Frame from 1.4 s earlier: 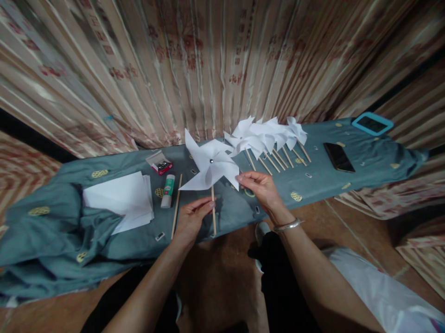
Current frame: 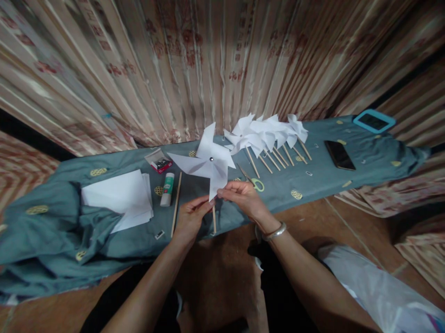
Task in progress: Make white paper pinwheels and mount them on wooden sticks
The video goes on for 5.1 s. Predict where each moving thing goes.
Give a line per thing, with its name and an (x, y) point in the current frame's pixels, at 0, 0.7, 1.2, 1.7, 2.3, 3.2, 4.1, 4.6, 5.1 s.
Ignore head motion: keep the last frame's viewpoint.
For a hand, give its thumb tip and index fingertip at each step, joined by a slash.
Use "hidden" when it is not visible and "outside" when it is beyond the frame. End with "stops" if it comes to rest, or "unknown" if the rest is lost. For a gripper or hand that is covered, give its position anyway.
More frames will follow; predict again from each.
white paper pinwheel on a wooden stick: (211, 163) (212, 164) (225, 171) (223, 170) (219, 167) (213, 166) stops
left hand: (217, 200)/(214, 196) (218, 201)/(214, 197) (224, 209)/(221, 205) (223, 209)/(220, 205) (221, 206)/(217, 202) (219, 203)/(215, 200) stops
right hand: (216, 192)/(221, 195) (238, 172)/(239, 179) (249, 165)/(250, 163) (244, 170)/(247, 169) (240, 174)/(244, 174) (232, 180)/(235, 182) (229, 184)/(231, 187) stops

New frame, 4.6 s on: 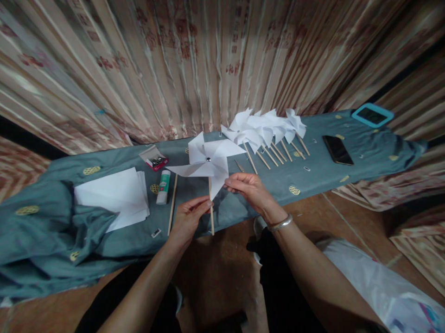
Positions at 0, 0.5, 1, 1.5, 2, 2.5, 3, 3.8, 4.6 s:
white paper pinwheel on a wooden stick: (208, 163) (208, 163) (208, 163) (209, 163) (208, 163) (209, 163) (216, 166) (218, 167) (215, 165)
right hand: (224, 181)/(225, 185) (225, 181)/(226, 184) (224, 182)/(225, 185) (224, 183)/(225, 185) (218, 188)/(220, 191) (218, 191)/(221, 190) (250, 160)/(250, 163) (244, 164)/(246, 168) (238, 169)/(240, 174)

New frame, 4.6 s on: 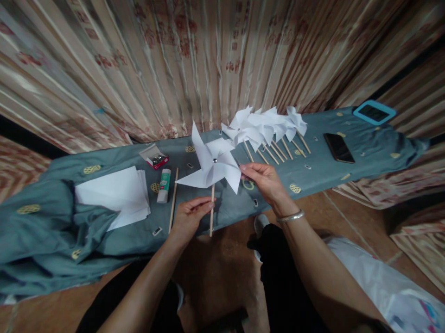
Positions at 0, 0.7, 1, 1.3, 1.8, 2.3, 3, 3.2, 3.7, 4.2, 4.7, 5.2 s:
white paper pinwheel on a wooden stick: (215, 164) (216, 164) (214, 163) (214, 164) (215, 163) (216, 163) (216, 156) (211, 152) (203, 146) (216, 138) (228, 133) (230, 136)
left hand: (218, 202)/(214, 199) (218, 202)/(214, 198) (218, 202)/(214, 198) (218, 202)/(213, 198) (218, 202)/(215, 198) (219, 201)/(216, 198) (221, 194)/(218, 192) (218, 189)/(216, 187) (214, 179)/(213, 178) (211, 183)/(209, 179) (202, 188)/(200, 182) (201, 188)/(200, 183)
right hand: (239, 167)/(240, 172) (235, 170)/(236, 178) (232, 172)/(233, 178) (229, 174)/(229, 179) (223, 177)/(225, 183) (219, 178)/(221, 187) (215, 175)/(221, 188) (215, 182)/(222, 190) (210, 197)/(213, 204) (224, 183)/(228, 192) (235, 166)/(239, 172) (235, 166)/(241, 171)

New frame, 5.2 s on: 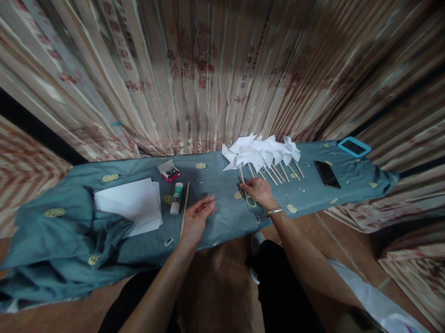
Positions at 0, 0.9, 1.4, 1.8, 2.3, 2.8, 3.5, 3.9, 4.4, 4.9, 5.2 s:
green-handled scissors: (250, 197) (252, 198) (248, 204) (247, 200) (225, 194) (224, 192) (227, 195) stops
left hand: (217, 203)/(213, 197) (211, 208)/(207, 202) (208, 211)/(204, 203) (185, 205)/(183, 199) (160, 213)/(165, 205) (153, 220)/(155, 210) (140, 217)/(145, 209) (133, 216)/(138, 212) (139, 217)/(144, 214) stops
right hand: (241, 184)/(245, 188) (255, 203)/(258, 200) (250, 210)/(252, 205) (250, 207)/(254, 204) (227, 198)/(231, 197) (217, 209)/(216, 201) (192, 214)/(194, 200) (165, 210)/(167, 195) (160, 214)/(156, 213) (156, 288)/(150, 284) (153, 207)/(142, 205)

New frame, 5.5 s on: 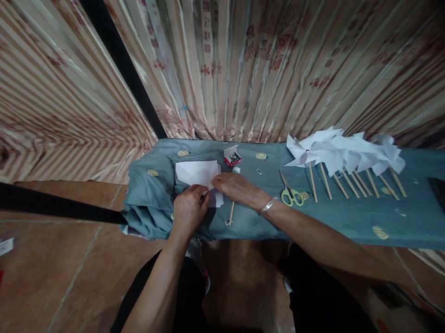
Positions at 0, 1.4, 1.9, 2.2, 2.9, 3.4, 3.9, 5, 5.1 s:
white square paper sheet: (198, 176) (270, 200) (280, 207) (279, 208) (287, 202) (284, 200) (277, 200) stops
left hand: (207, 193)/(208, 190) (248, 205)/(255, 185) (266, 221)/(272, 220) (264, 225)/(273, 224) (282, 216)/(282, 211) (268, 217)/(276, 204) (274, 237)/(280, 217) stops
right hand: (219, 187)/(215, 189) (297, 215)/(287, 207) (289, 188)/(283, 179) (286, 182)/(285, 179) (296, 215)/(288, 205) (293, 202)/(289, 204) (291, 200)/(289, 198) stops

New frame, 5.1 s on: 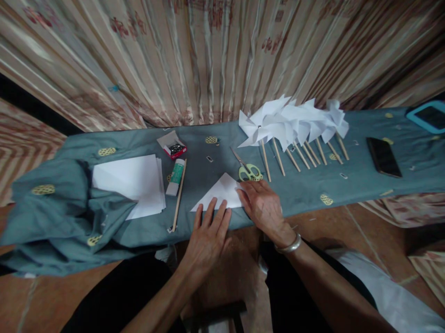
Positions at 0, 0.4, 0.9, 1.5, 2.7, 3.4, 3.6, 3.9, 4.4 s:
left hand: (228, 234)/(230, 211) (229, 235)/(230, 212) (231, 238)/(231, 212) (229, 234)/(230, 210) (217, 231)/(226, 209) (205, 240)/(214, 215) stops
right hand: (239, 191)/(239, 186) (238, 191)/(239, 187) (233, 198)/(236, 189) (229, 203)/(231, 192) (263, 202)/(256, 192) (265, 203)/(255, 193) (269, 205)/(255, 192) (273, 202)/(258, 189) (254, 200)/(249, 195)

